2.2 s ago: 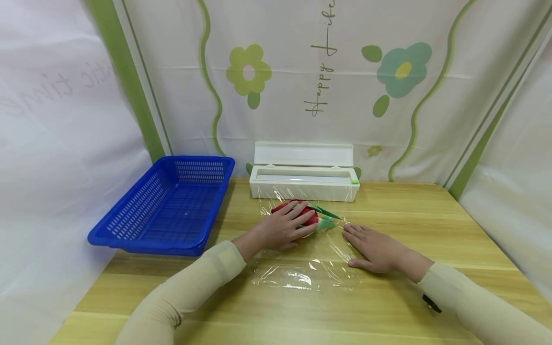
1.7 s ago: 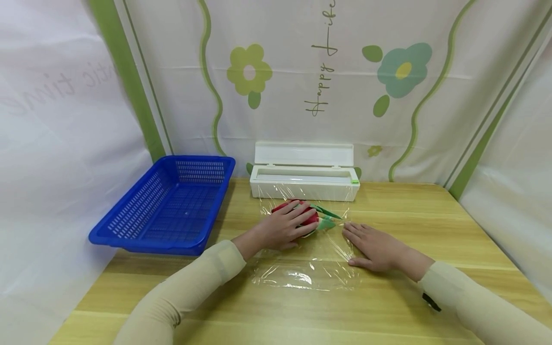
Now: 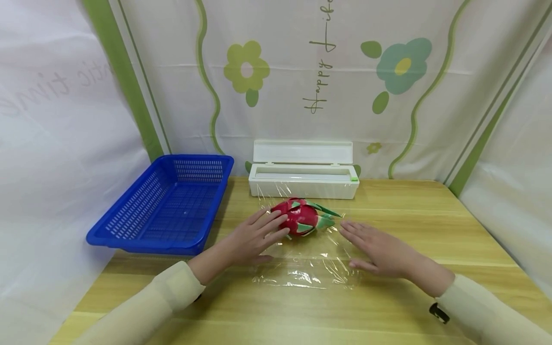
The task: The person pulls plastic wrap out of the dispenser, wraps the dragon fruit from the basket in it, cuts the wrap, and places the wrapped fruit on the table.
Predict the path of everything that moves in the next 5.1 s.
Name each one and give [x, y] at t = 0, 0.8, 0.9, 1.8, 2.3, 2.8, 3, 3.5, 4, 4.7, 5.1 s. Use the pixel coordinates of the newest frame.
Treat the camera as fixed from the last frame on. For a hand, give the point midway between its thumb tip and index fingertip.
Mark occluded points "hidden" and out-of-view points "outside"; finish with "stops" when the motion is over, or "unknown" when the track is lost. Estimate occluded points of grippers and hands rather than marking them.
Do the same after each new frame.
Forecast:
clear plastic wrap sheet: [305, 246] [305, 246] [305, 246] [305, 246] [304, 243] [304, 242] [303, 242] [303, 240] [304, 240] [303, 237] [303, 230]
left hand: [281, 248] [265, 266] [264, 269] [261, 277] [261, 277] [260, 273] [260, 271] [259, 260] [257, 254] [257, 248] [257, 240]
right hand: [346, 249] [340, 268] [340, 272] [343, 285] [343, 282] [342, 279] [343, 277] [349, 264] [343, 278] [345, 267] [351, 250]

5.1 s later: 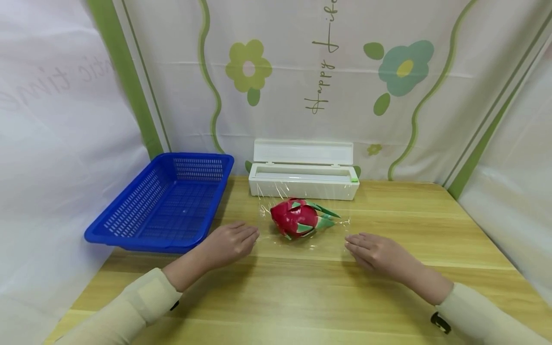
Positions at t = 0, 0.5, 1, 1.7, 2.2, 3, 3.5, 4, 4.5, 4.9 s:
clear plastic wrap sheet: [304, 231] [304, 222] [305, 218] stops
left hand: [257, 240] [258, 226] [253, 218] [259, 210] [260, 205] [289, 242] [285, 235] stops
right hand: [351, 252] [355, 233] [353, 224] [348, 218] [347, 217] [347, 216] [347, 216] [353, 216] [358, 211] [338, 228]

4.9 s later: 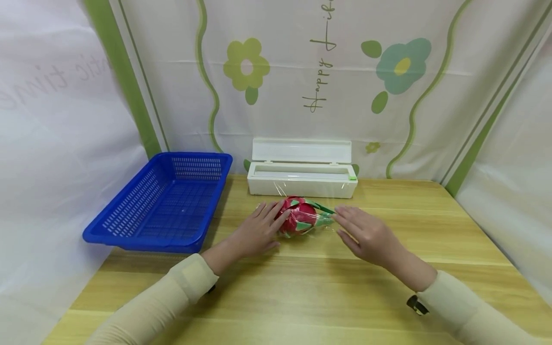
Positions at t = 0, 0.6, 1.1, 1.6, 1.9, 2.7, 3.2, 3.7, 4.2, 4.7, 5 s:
clear plastic wrap sheet: [303, 216] [301, 215] [300, 213] [299, 211] [299, 209] [299, 202] stops
left hand: [285, 231] [285, 231] [285, 230] [285, 226] [286, 222] [289, 211] [289, 206] [289, 203] [289, 204] stops
right hand: [337, 225] [320, 239] [318, 234] [316, 227] [314, 223] [310, 212] [306, 207] stops

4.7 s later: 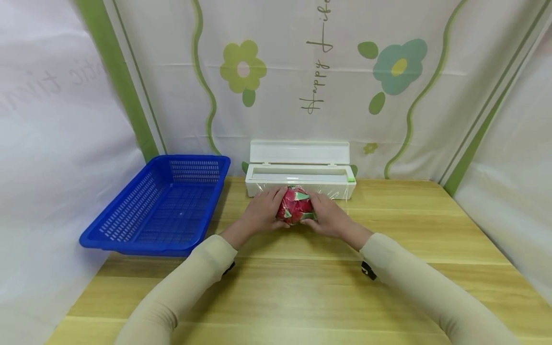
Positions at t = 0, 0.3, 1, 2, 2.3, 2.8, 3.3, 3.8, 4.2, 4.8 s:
right hand: [303, 208] [303, 209] [304, 213] [302, 214] [303, 213] [312, 207] [305, 221] [305, 215] stops

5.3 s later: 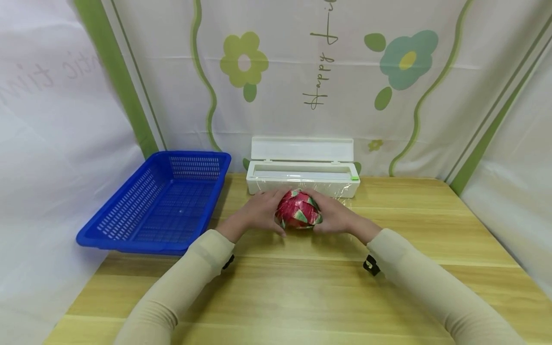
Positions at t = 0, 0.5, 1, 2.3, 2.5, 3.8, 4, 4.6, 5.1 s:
clear plastic wrap sheet: [300, 206] [303, 206] [305, 207] [308, 203] [308, 203] [313, 205] stops
left hand: [289, 212] [292, 209] [294, 210] [297, 203] [297, 204] [303, 194] [308, 190] [329, 180] [350, 176]
right hand: [307, 211] [310, 209] [311, 211] [317, 205] [317, 205] [336, 195] [342, 188] [355, 177] [352, 183]

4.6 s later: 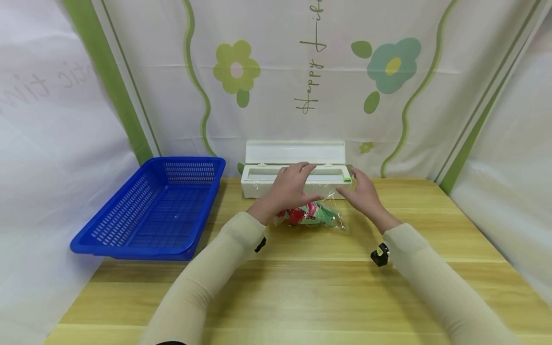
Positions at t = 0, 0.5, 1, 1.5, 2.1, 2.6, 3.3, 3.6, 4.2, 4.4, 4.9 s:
left hand: [321, 181] [342, 177] [345, 179] [343, 181] [347, 180] [347, 182] [343, 181] [342, 182] [337, 182] [330, 180] [319, 179]

